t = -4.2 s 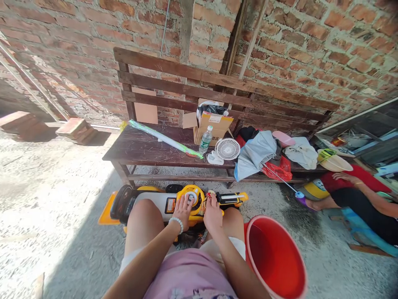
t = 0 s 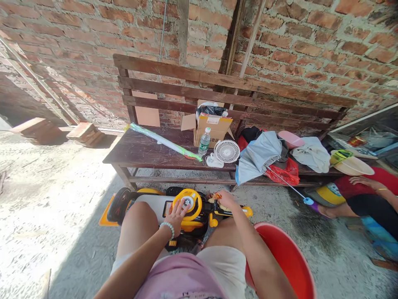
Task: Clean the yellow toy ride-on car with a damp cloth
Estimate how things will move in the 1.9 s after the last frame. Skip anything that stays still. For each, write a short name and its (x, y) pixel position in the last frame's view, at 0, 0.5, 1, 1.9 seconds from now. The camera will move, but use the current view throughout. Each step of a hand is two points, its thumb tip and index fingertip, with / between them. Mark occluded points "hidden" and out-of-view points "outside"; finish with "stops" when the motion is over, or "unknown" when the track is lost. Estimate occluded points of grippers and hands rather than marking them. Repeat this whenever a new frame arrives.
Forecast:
yellowish patterned cloth: (216, 197) (232, 201) hidden hidden
right hand: (222, 200)/(218, 197) (236, 206)/(232, 204) unknown

